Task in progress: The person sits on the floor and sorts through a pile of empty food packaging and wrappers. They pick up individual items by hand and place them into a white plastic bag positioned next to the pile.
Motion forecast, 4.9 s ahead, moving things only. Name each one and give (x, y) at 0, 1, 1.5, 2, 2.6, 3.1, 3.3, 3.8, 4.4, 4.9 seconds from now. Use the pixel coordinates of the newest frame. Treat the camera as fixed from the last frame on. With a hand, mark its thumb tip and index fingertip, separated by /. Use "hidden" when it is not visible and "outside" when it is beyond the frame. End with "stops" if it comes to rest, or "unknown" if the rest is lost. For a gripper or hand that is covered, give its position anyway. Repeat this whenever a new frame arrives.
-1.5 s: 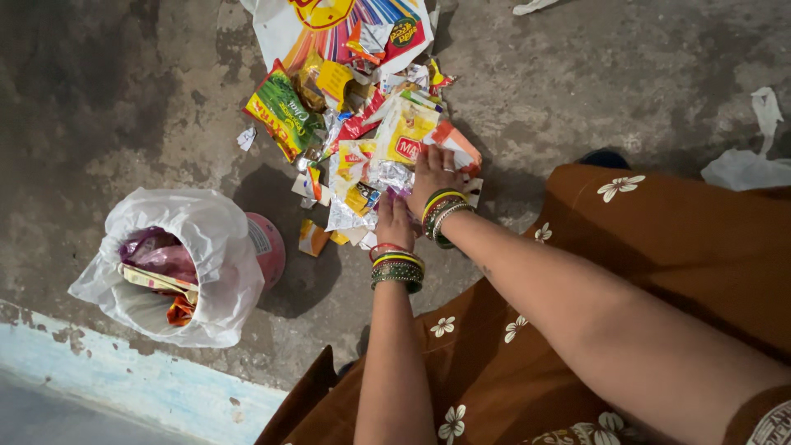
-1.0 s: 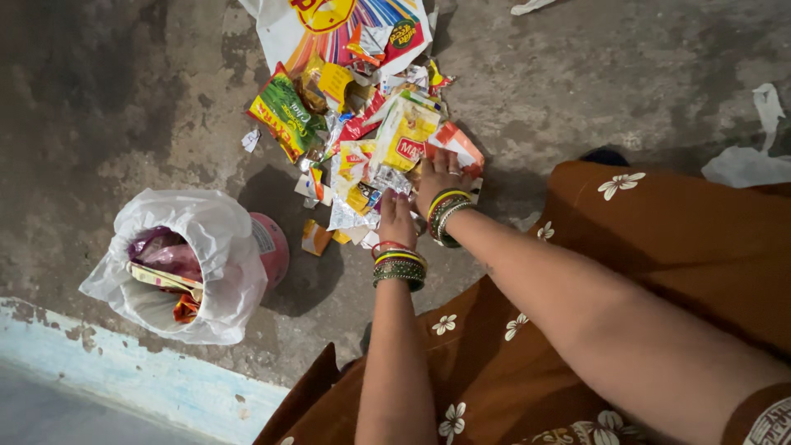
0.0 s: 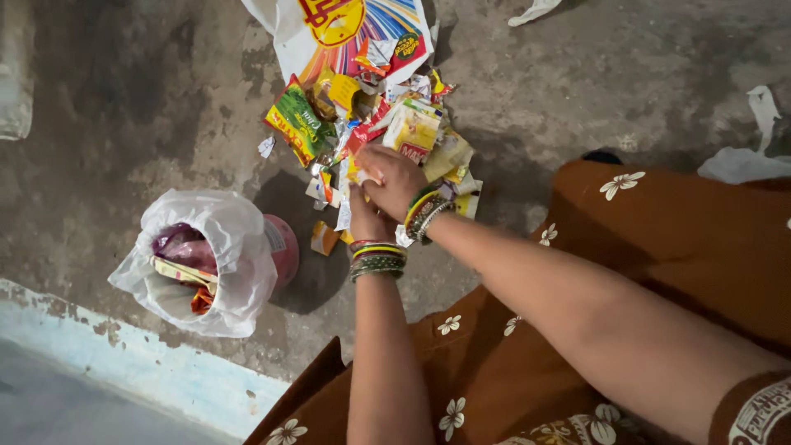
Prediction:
orange and white wrapper: (427, 174) (353, 222) (353, 226) (349, 206) (297, 196) (282, 196) (259, 206) (215, 240) (176, 287) (198, 269)
left hand: (353, 186)/(374, 176) (354, 220)/(354, 209) (349, 227)/(346, 222) (349, 208)/(333, 198) (286, 224)/(277, 209) (263, 222)/(260, 209) (249, 230)/(259, 227) (224, 252)/(238, 244) (139, 368)/(144, 304) (144, 356)/(160, 290)
right hand: (367, 181)/(360, 152) (349, 213)/(349, 208) (364, 226)/(355, 219) (353, 194)/(348, 194) (301, 190)/(297, 193) (279, 200)/(274, 181) (255, 214)/(250, 196) (206, 257)/(206, 249) (177, 291)/(166, 286) (220, 291)/(196, 276)

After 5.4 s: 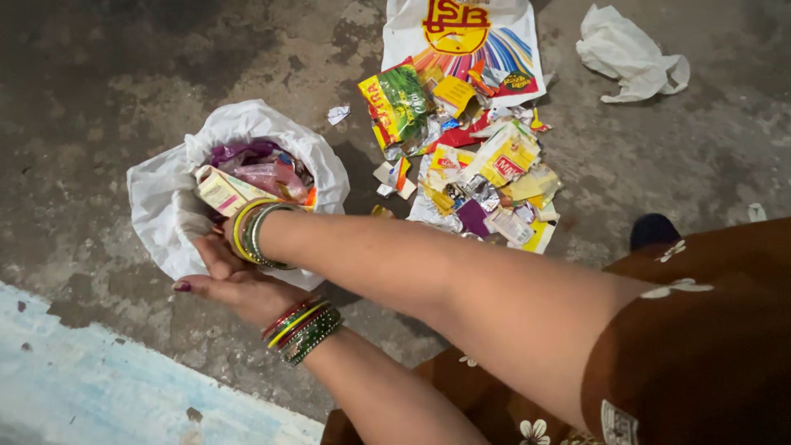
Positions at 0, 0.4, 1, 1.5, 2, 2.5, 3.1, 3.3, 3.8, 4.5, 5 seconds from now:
orange and white wrapper: (205, 231) (207, 238) (211, 252) (227, 246) stops
yellow Maggi noodle wrapper: (507, 157) (507, 157) (507, 157) (507, 157) (507, 157) (507, 157) (507, 157) (507, 157) (490, 173) (484, 173) (499, 155)
left hand: (176, 291)/(198, 228) (176, 290)/(195, 228) (238, 223)/(221, 198) (356, 177)/(327, 167) (438, 172)/(392, 151) (445, 192)/(411, 174) (467, 193)/(432, 182) (474, 194)/(439, 180) (477, 202)/(442, 183) (457, 198)/(441, 178) (479, 190)/(483, 188)
right hand: (237, 256)/(217, 239) (215, 252)/(208, 230) (258, 247)/(233, 218) (379, 233)/(360, 200) (435, 209)/(421, 165) (431, 216)/(421, 181) (452, 195)/(449, 170) (463, 195)/(459, 174) (472, 210)/(468, 195) (466, 213)/(464, 203) (483, 179)/(483, 172)

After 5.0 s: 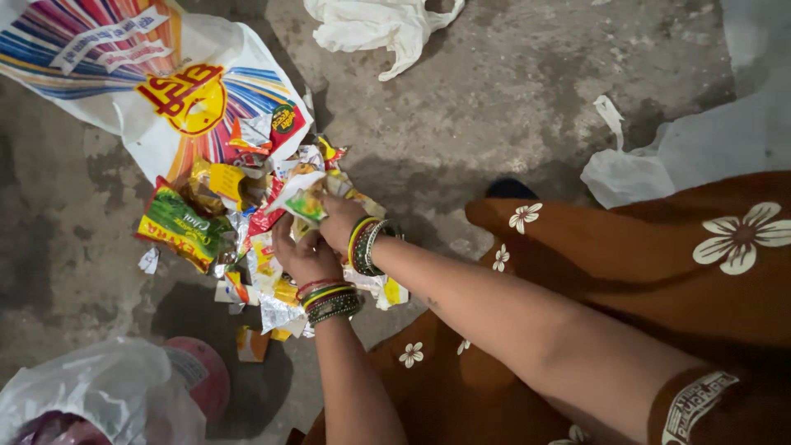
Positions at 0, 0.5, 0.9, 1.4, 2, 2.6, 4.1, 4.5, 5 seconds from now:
yellow Maggi noodle wrapper: (300, 200) (281, 261) (249, 290) (273, 271) (260, 281) (226, 298) (167, 417) outside outside
left hand: (315, 237)/(318, 233) (292, 250)/(267, 249) (258, 275)/(230, 277) (279, 275)/(264, 266) (268, 288)/(258, 273) (220, 311)/(202, 311) (163, 380)/(93, 402) (140, 387)/(79, 417) outside
right hand: (315, 219)/(318, 201) (303, 241)/(291, 256) (270, 284)/(265, 273) (281, 258)/(287, 241) (255, 278)/(256, 255) (242, 290)/(227, 281) (174, 397)/(157, 378) (169, 432)/(129, 411) outside

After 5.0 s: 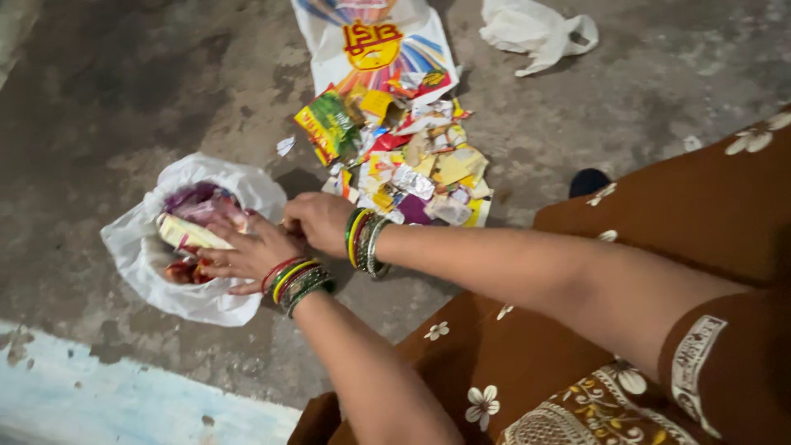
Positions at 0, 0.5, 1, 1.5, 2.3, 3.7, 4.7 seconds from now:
yellow Maggi noodle wrapper: (268, 210) (212, 226) (169, 249) hidden hidden hidden hidden
left hand: (249, 215)/(208, 225) (205, 245)/(179, 259) (152, 273)/(150, 266) (144, 279)/(151, 262) (150, 271)/(154, 262) (316, 168)/(282, 152) (417, 162)/(392, 148)
right hand: (300, 222)/(295, 226) (228, 240)/(210, 230) (185, 267)/(160, 234) (167, 273)/(171, 249) (189, 274)/(177, 253) (321, 225)/(296, 194) (401, 181)/(390, 175)

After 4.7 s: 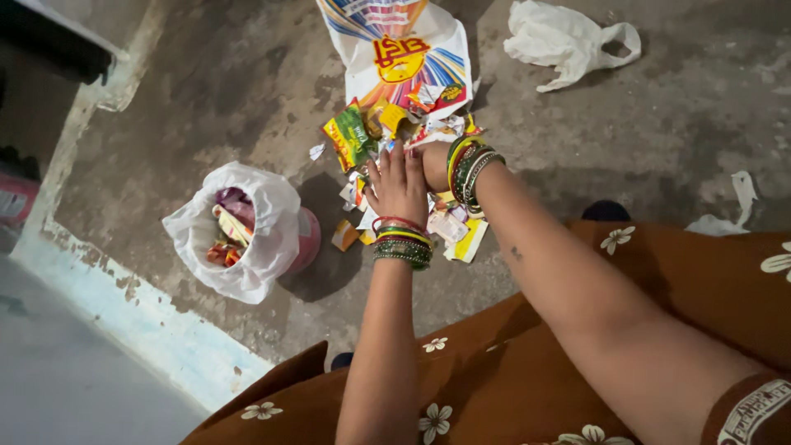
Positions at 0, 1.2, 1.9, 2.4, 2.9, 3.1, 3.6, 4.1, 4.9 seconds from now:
pale yellow wrapper: hidden (472, 189) (457, 183) (431, 184) (405, 171) (385, 176) (347, 179) (319, 192) hidden
left hand: (415, 160)/(398, 144) (479, 197)/(467, 194) (459, 189)/(459, 189) (406, 175)/(416, 171) (404, 172)/(418, 171) (390, 186)/(394, 174) (346, 193)/(344, 179) (318, 207)/(311, 183) (218, 236)/(228, 224)
right hand: (415, 175)/(407, 168) (480, 205)/(478, 197) (461, 189)/(466, 199) (426, 167)/(424, 166) (409, 168)/(408, 161) (397, 173)/(398, 158) (343, 182)/(340, 166) (324, 199)/(318, 179) (251, 232)/(254, 230)

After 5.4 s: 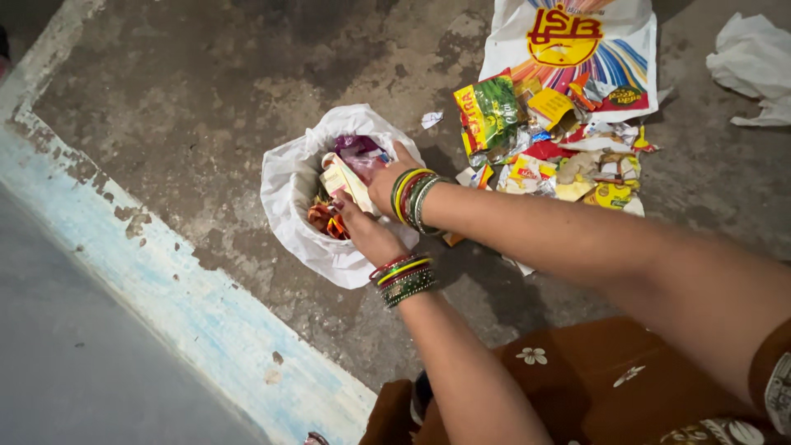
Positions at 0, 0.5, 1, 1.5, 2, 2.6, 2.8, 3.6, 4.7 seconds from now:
purple and white packet pieces: (543, 236) (543, 236) (543, 236) (543, 236) (543, 236) (528, 224) (528, 225) (530, 200) (344, 178)
left hand: (338, 203)/(341, 181) (343, 204)/(342, 188) (394, 188)/(381, 172) (545, 191)/(536, 178) (562, 225)/(554, 238) (546, 219)/(543, 228) (536, 218)/(534, 224) (527, 206)/(528, 208) (334, 215)/(322, 199)
right hand: (369, 198)/(351, 169) (365, 213)/(351, 178) (434, 236)/(413, 204) (564, 217)/(556, 201) (552, 261)/(547, 240) (552, 264)/(555, 255) (553, 262)/(559, 252) (543, 230)/(543, 226) (382, 190)/(364, 181)

